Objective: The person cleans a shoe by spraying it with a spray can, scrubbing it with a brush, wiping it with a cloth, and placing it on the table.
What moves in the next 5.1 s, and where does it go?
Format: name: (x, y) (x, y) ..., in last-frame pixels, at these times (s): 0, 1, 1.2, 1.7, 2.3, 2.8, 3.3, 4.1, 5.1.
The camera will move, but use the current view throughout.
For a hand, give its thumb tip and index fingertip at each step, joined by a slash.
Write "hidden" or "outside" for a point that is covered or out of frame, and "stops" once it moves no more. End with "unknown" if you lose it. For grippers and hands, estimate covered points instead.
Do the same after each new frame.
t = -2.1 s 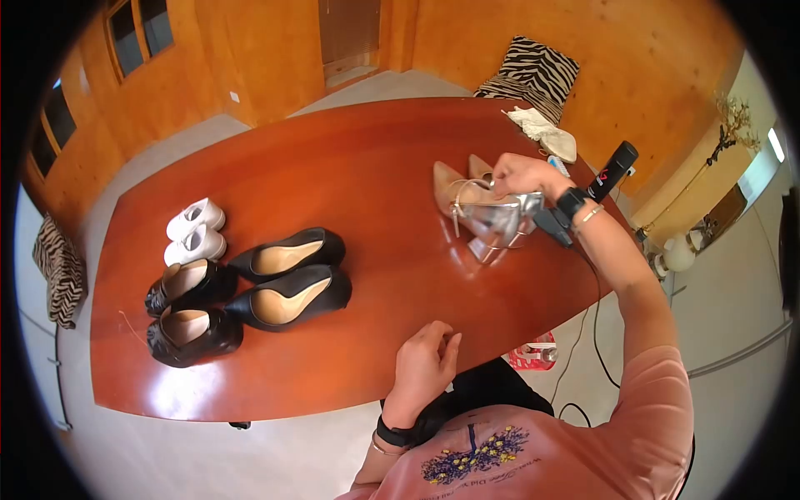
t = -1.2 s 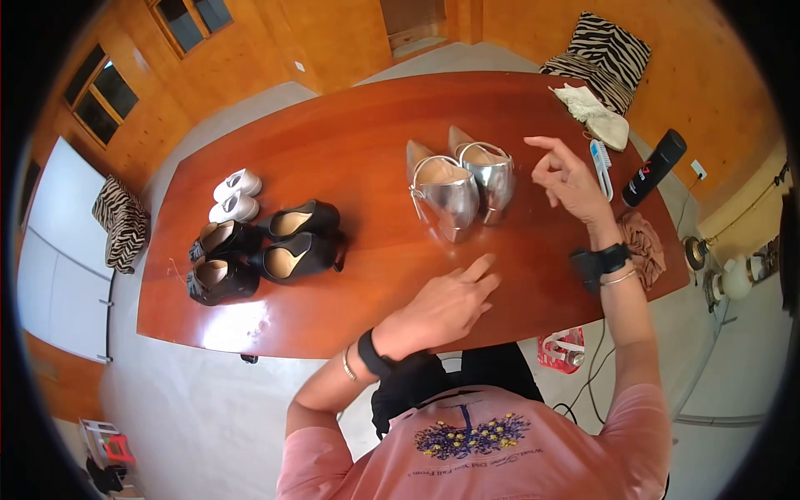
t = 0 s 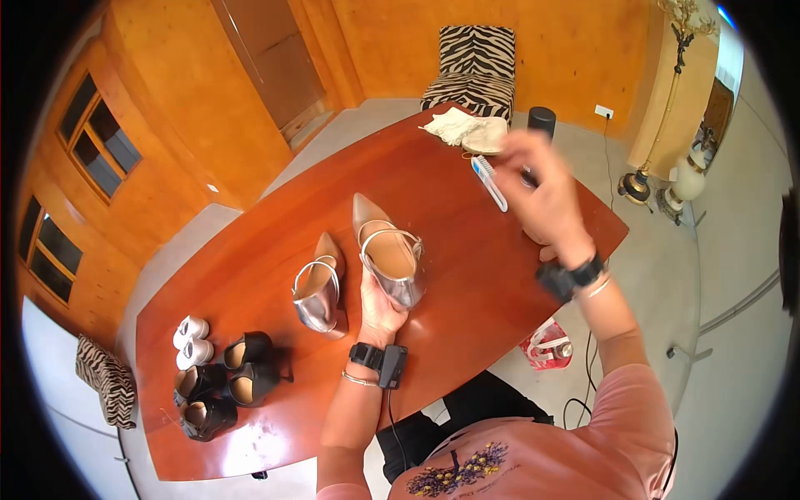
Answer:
silver high-heeled shoe: (388, 254) (389, 255) (389, 256) (391, 256) (389, 250) (415, 262) (378, 249) (393, 254) (393, 254)
black spray can: (535, 147) (535, 147) (535, 147) (531, 161) (441, 281) (443, 197) (451, 309) (535, 146) (526, 158)
black spray can cap: (541, 121) (571, 206) stops
left hand: (364, 256)/(396, 247) (359, 257)/(390, 244) (359, 256)/(390, 243) (358, 255)/(390, 243) (361, 256)/(388, 253) (385, 261)/(407, 256) (358, 258)/(382, 248) stops
right hand: (492, 177)/(502, 145) (568, 199)/(577, 179) (537, 151)/(557, 122) (519, 147)/(539, 118) (449, 299)/(400, 274) (414, 201)/(387, 157) (432, 317)/(405, 268) (522, 128)/(549, 101) (523, 212)/(520, 189)

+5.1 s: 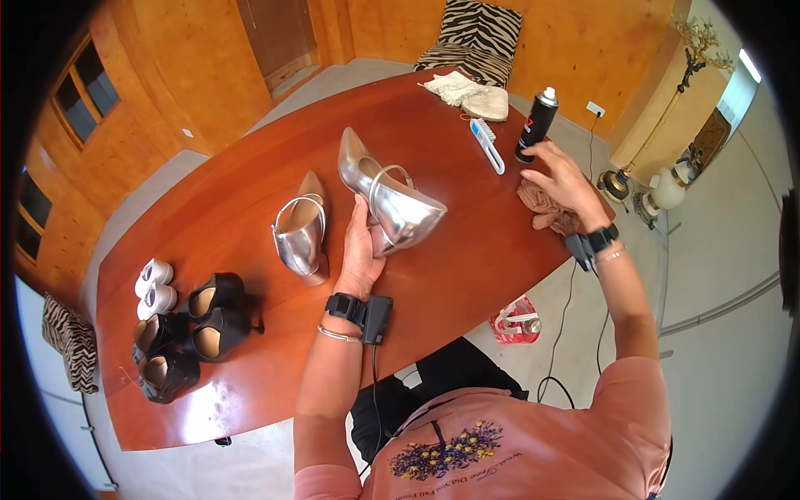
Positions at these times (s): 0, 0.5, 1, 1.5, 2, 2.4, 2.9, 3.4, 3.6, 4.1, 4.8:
silver high-heeled shoe: (388, 197) (388, 194) (397, 188) (430, 217) (402, 201) (409, 208) (409, 201) (375, 204) (360, 200) (346, 203) (370, 201)
white and blue brush: (486, 145) (485, 126) (412, 238) (436, 113) (419, 135) (393, 203) (401, 149) (408, 129) (411, 185) (409, 207) (418, 230)
left hand: (356, 195)/(384, 192) (359, 198)/(379, 197) (354, 196)/(384, 198) (395, 203)/(414, 236) (373, 200)/(392, 193) (382, 205)/(387, 187) (386, 208)/(397, 191) (361, 210)/(396, 197) (353, 210)/(380, 209) (350, 210)/(374, 211) (361, 213)/(384, 209)
right hand: (528, 173)/(527, 151) (509, 140)/(502, 127) (444, 245)/(432, 212) (455, 124)/(459, 131) (438, 153)/(435, 128) (425, 201)/(413, 173) (423, 165)/(434, 153) (429, 144)/(451, 155) (430, 209)/(450, 216) (430, 230)/(447, 237) (436, 260)/(433, 286)

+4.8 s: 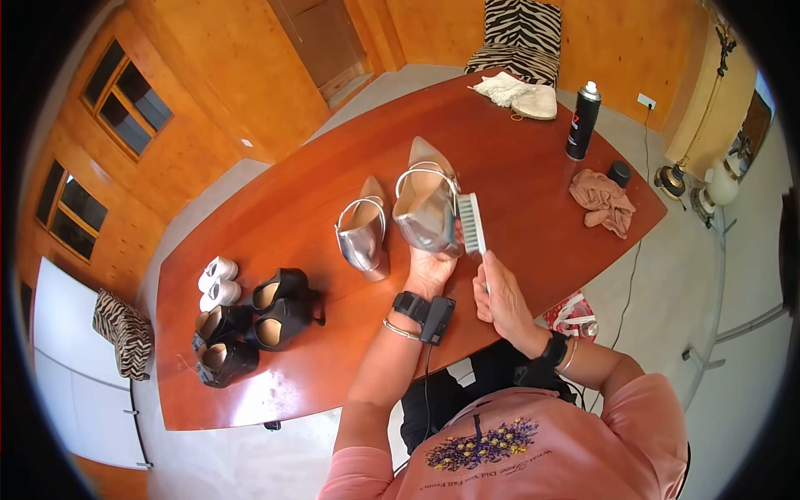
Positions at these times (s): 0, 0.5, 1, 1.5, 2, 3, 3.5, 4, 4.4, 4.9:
silver high-heeled shoe: (426, 201) (434, 202) (455, 200) (457, 193) (463, 197) (440, 199) (464, 197) (463, 198) (477, 204) (458, 199)
white and blue brush: (471, 227) (469, 211) (476, 210) (474, 230) (510, 222) (476, 252) (480, 295) (520, 219) (531, 207) (546, 153)
left hand: (419, 212)/(440, 209) (428, 212)/(446, 205) (448, 216)/(452, 206) (449, 213)/(432, 200) (451, 216)/(454, 204) (439, 213)/(457, 211) (473, 232)/(484, 223) (447, 212)/(460, 197) (459, 222)/(469, 196) (447, 215)/(454, 195)
right hand: (488, 255)/(486, 281) (485, 243)/(485, 264) (481, 243)/(503, 245) (481, 259)/(503, 248) (509, 253)/(530, 247) (485, 268)/(487, 274) (495, 313)/(515, 306) (545, 244)/(545, 264) (536, 234)/(553, 243) (555, 170)/(564, 165)

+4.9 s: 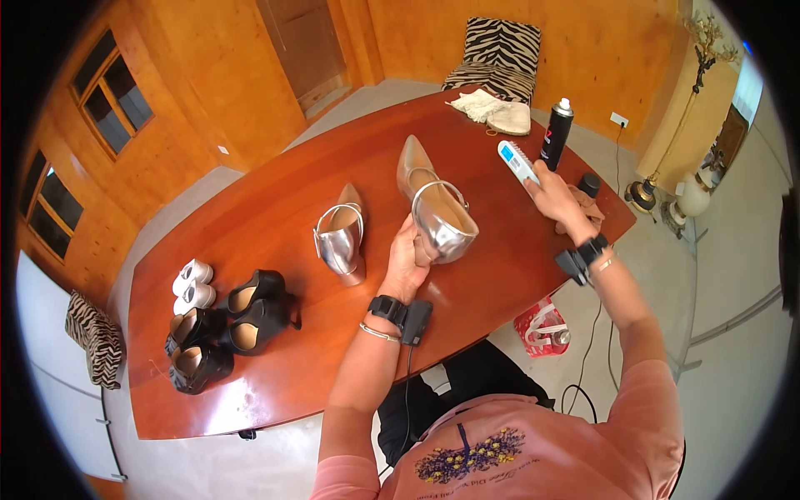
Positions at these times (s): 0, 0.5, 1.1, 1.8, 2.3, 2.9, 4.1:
silver high-heeled shoe: (435, 206) (431, 203) (421, 202) (423, 204) (422, 203) (414, 203) (423, 201)
pinkish-brown cloth: (584, 210) (584, 210) (584, 210) (584, 210) (584, 210) (584, 210) (558, 202)
left hand: (424, 221)/(430, 202) (416, 221)/(421, 200) (411, 222)/(415, 203) (411, 223)/(414, 204) (407, 220)/(420, 210) (399, 218)/(413, 209) (409, 220)/(414, 202)
right hand: (528, 180)/(536, 176) (520, 170)/(525, 161) (561, 220)/(564, 190) (612, 148)/(628, 139) (618, 165)/(616, 175) (607, 322)/(600, 329) (564, 217)/(562, 197)

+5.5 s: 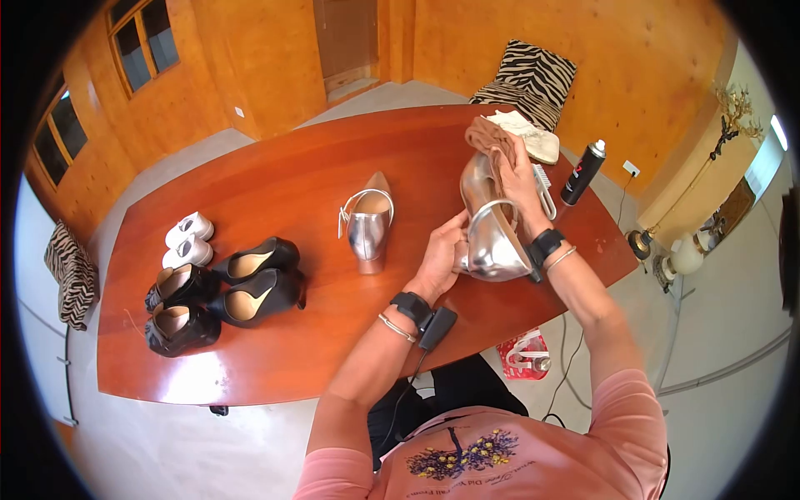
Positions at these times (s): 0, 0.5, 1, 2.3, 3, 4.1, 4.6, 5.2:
silver high-heeled shoe: (490, 222) (470, 207) (447, 200) (472, 210) (449, 199) (505, 240) (484, 216) (474, 208)
pinkish-brown cloth: (491, 140) (500, 205) (468, 223) (499, 200) (463, 230) (497, 152) (510, 203) (498, 279)
left hand: (463, 233)/(468, 211) (445, 229)/(457, 205) (434, 223)/(452, 217) (449, 228)/(461, 205) (438, 215)/(456, 208) (478, 242)/(486, 214) (455, 230)/(467, 208) (451, 229)/(457, 206)
right hand: (493, 148)/(494, 132) (500, 213)/(493, 203) (476, 245)/(477, 226) (505, 215)/(503, 197) (485, 249)/(458, 248) (506, 155)/(500, 137) (510, 202)/(496, 202) (514, 253)/(502, 241)

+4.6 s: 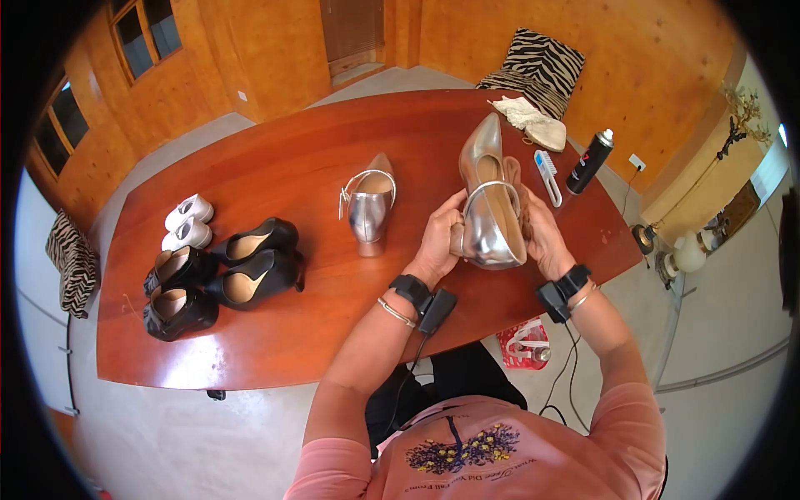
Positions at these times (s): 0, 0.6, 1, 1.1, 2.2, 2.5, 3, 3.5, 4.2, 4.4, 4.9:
silver high-heeled shoe: (489, 200) (479, 191) (463, 181) (462, 179) (472, 188) (483, 198) (455, 131) (439, 98) (435, 104) stops
pinkish-brown cloth: (515, 187) (501, 266) (502, 251) (493, 245) (545, 258) (537, 260) stops
left hand: (459, 213)/(471, 191) (454, 212)/(461, 189) (442, 205)/(435, 177) (448, 208)/(439, 175) (452, 211)/(459, 187) (458, 215)/(463, 190) (443, 197)/(448, 193) (463, 205)/(476, 213) (466, 212)/(476, 217) (468, 212)/(478, 218) (473, 218)/(477, 213)
right hand: (516, 187)/(502, 186) (518, 239)/(506, 226) (527, 249)/(513, 236) (532, 243)/(520, 227) (543, 259)/(555, 216) (497, 275)/(508, 239) (479, 167)/(482, 147) (445, 98)/(448, 85) (443, 102)/(450, 81) (440, 126)/(436, 109) (376, 229)/(380, 198)

